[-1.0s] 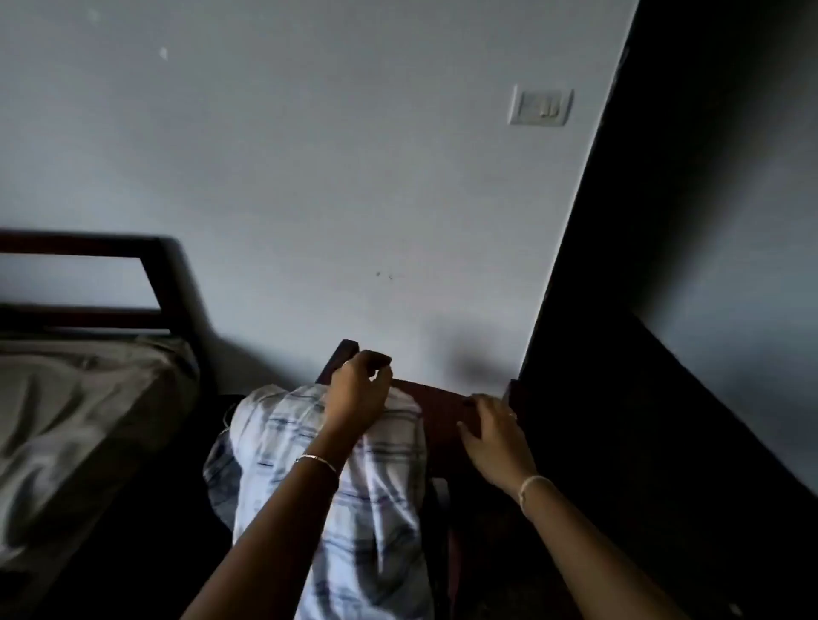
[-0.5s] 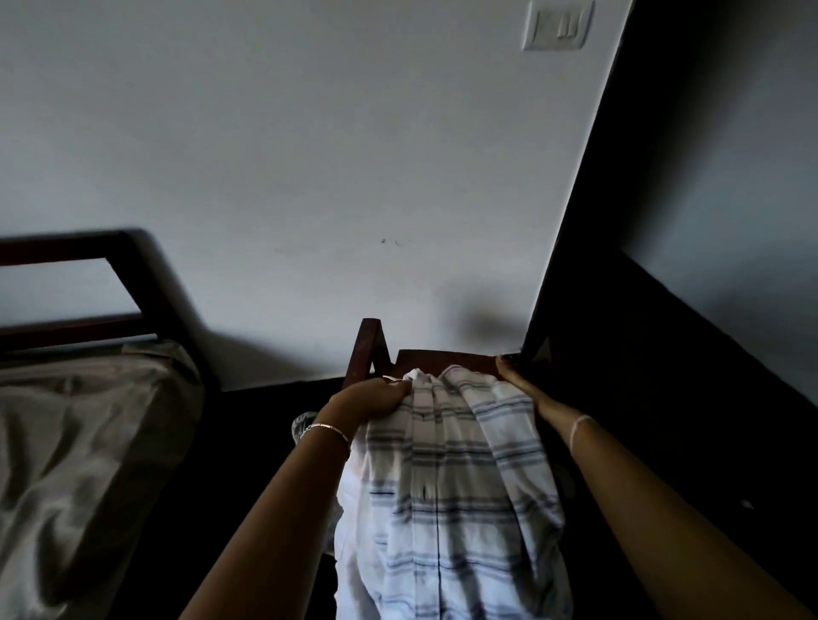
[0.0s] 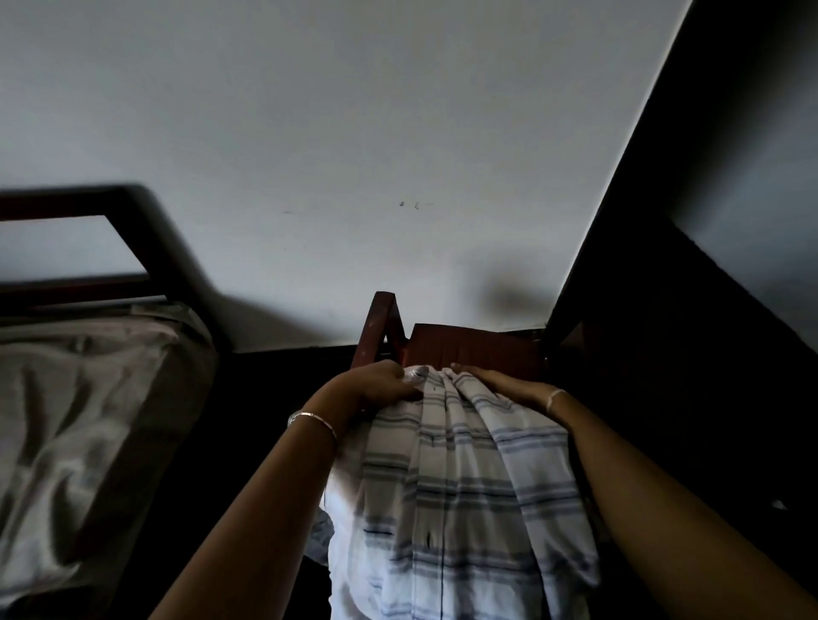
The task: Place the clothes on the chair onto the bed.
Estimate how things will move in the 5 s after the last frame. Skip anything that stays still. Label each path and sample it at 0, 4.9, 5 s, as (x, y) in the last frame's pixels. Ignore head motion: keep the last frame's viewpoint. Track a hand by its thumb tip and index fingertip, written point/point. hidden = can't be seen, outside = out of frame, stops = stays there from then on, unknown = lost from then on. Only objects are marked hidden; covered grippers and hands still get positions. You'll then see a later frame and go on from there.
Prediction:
white striped shirt bundle: (458, 492) outside outside
left hand: (424, 393)/(410, 397) outside outside
right hand: (466, 367)/(455, 366) outside outside

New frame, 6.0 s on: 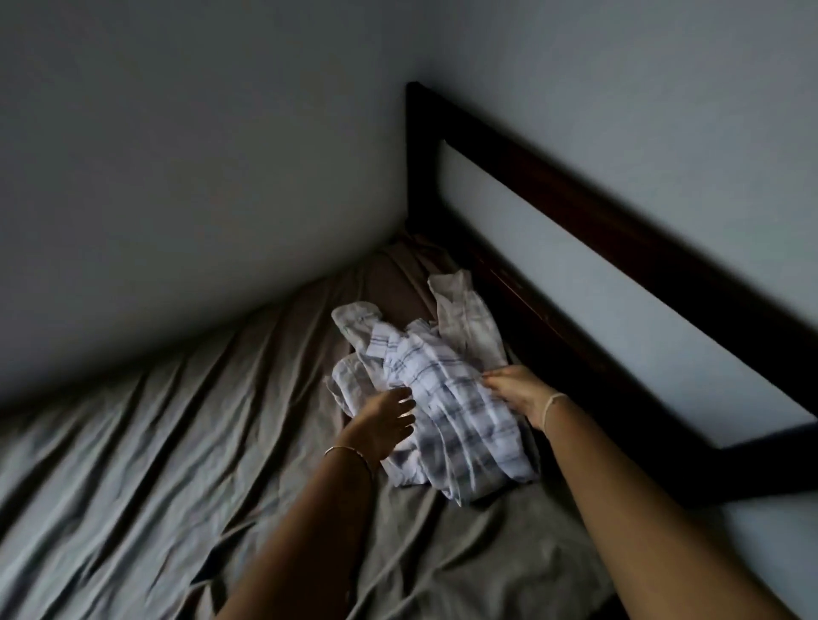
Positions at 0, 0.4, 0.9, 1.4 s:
left hand: (407, 395)/(415, 397) (447, 461)/(468, 456) unknown
right hand: (478, 386)/(477, 389) (534, 490)/(528, 485) unknown

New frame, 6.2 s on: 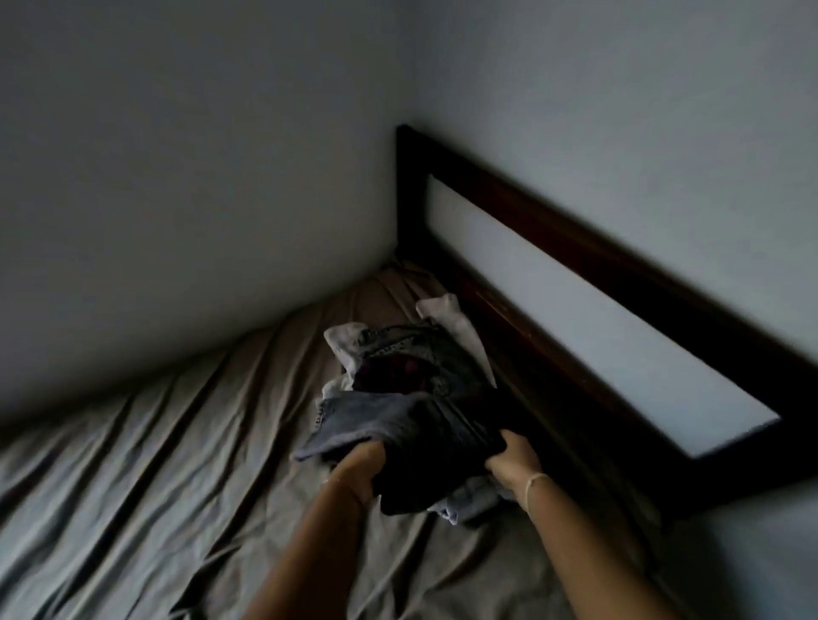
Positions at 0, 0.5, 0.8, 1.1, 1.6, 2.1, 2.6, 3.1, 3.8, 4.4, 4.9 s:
grey jeans and maroon clothes bundle: (409, 415) (408, 436) (374, 524) stops
left hand: (379, 442)/(385, 439) (390, 502)/(404, 497) (416, 550)/(442, 553) outside unknown
right hand: (490, 465)/(488, 439) (502, 504)/(504, 486) (523, 603)/(521, 577) outside unknown

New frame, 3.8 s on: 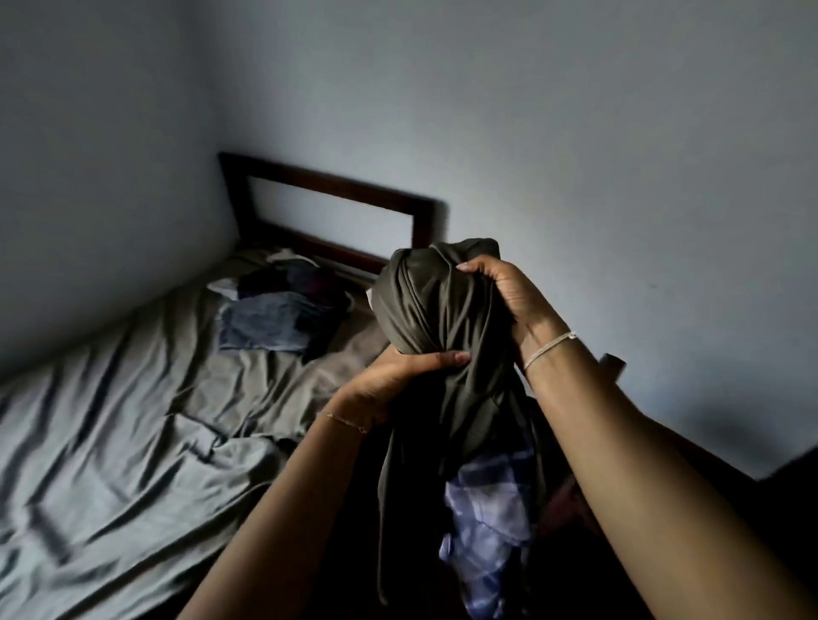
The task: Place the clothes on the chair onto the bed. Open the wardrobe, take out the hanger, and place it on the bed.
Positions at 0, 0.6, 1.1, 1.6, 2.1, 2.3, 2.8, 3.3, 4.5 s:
olive garment and blue plaid shirt bundle: (454, 390) (252, 268) (261, 189) (286, 238) (279, 242) (272, 232) (255, 238) hidden hidden
left hand: (461, 367)/(464, 345) (279, 228)/(282, 234) (258, 142)/(261, 154) (266, 231)/(269, 235) (267, 257)/(269, 255) (268, 245)/(269, 248) (328, 270)/(332, 267) (540, 552)/(543, 566) unknown
right hand: (456, 272)/(434, 278) (281, 220)/(274, 229) (268, 163)/(263, 162) (282, 240)/(286, 232) (296, 264)/(300, 254) (295, 256)/(303, 245) (347, 274)/(360, 260) outside unknown

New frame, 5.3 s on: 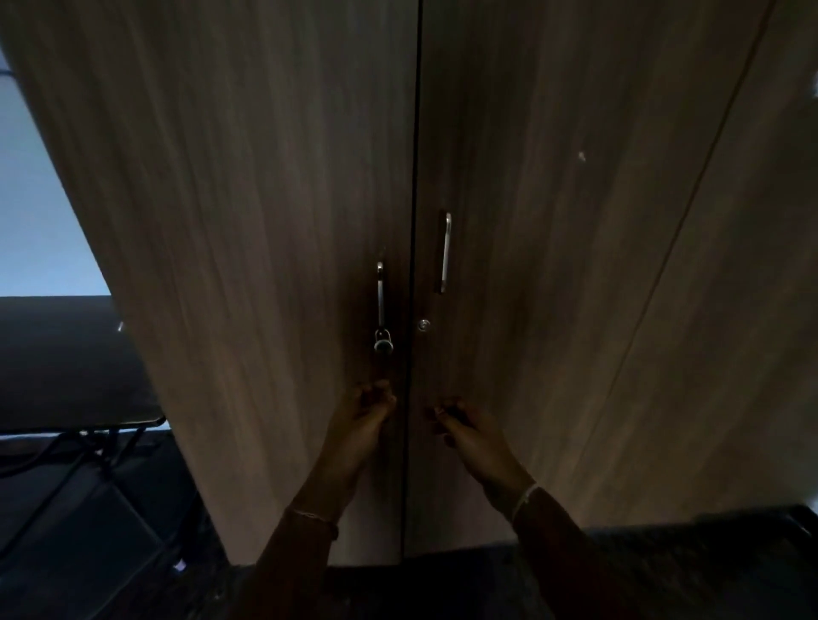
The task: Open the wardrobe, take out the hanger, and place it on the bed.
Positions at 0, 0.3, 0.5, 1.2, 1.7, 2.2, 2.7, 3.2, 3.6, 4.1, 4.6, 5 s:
wooden wardrobe door with padlock: (256, 268) (256, 268) (257, 261) (263, 270) (252, 297) (186, 289) outside outside outside outside outside outside
left hand: (391, 401)/(390, 385) (391, 323)/(384, 311) (392, 300)/(385, 289) (416, 313)/(390, 314) (373, 381)/(308, 356) (279, 458)/(220, 422) outside outside outside outside outside (209, 408)/(211, 388)
right hand: (436, 413)/(424, 411) (414, 332)/(410, 319) (406, 314)/(405, 298) (411, 316)/(397, 300) (365, 349)/(360, 366) (263, 388)/(263, 413) outside outside outside outside outside (219, 411)/(237, 361)

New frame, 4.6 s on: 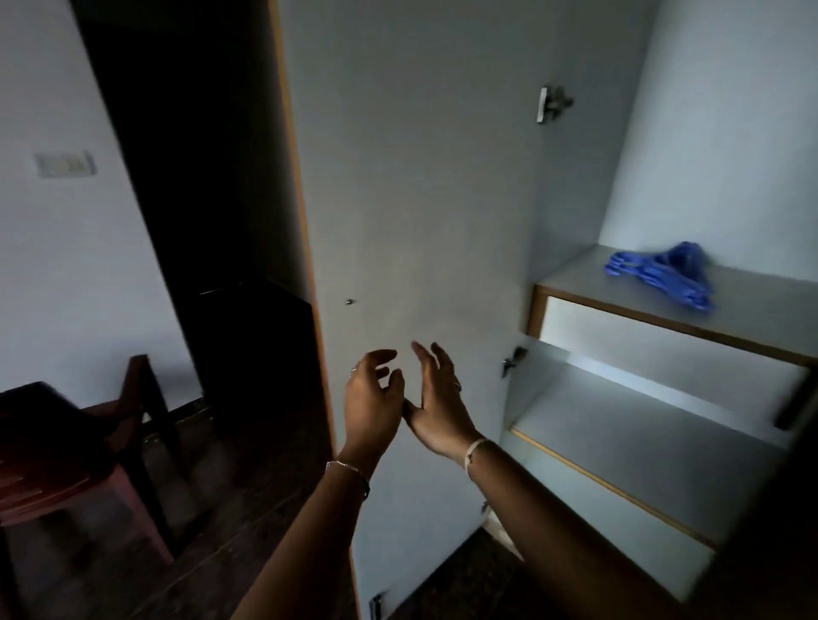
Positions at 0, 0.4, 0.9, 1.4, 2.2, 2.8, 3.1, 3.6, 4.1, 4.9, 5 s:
wooden wardrobe door with keyhole: (767, 550) (767, 550) (767, 550) outside outside hidden hidden hidden hidden hidden hidden
left hand: (397, 371)/(394, 350) (598, 381)/(604, 367) outside outside outside outside outside outside outside outside outside
right hand: (398, 397)/(415, 340) (600, 388)/(624, 356) outside outside outside unknown

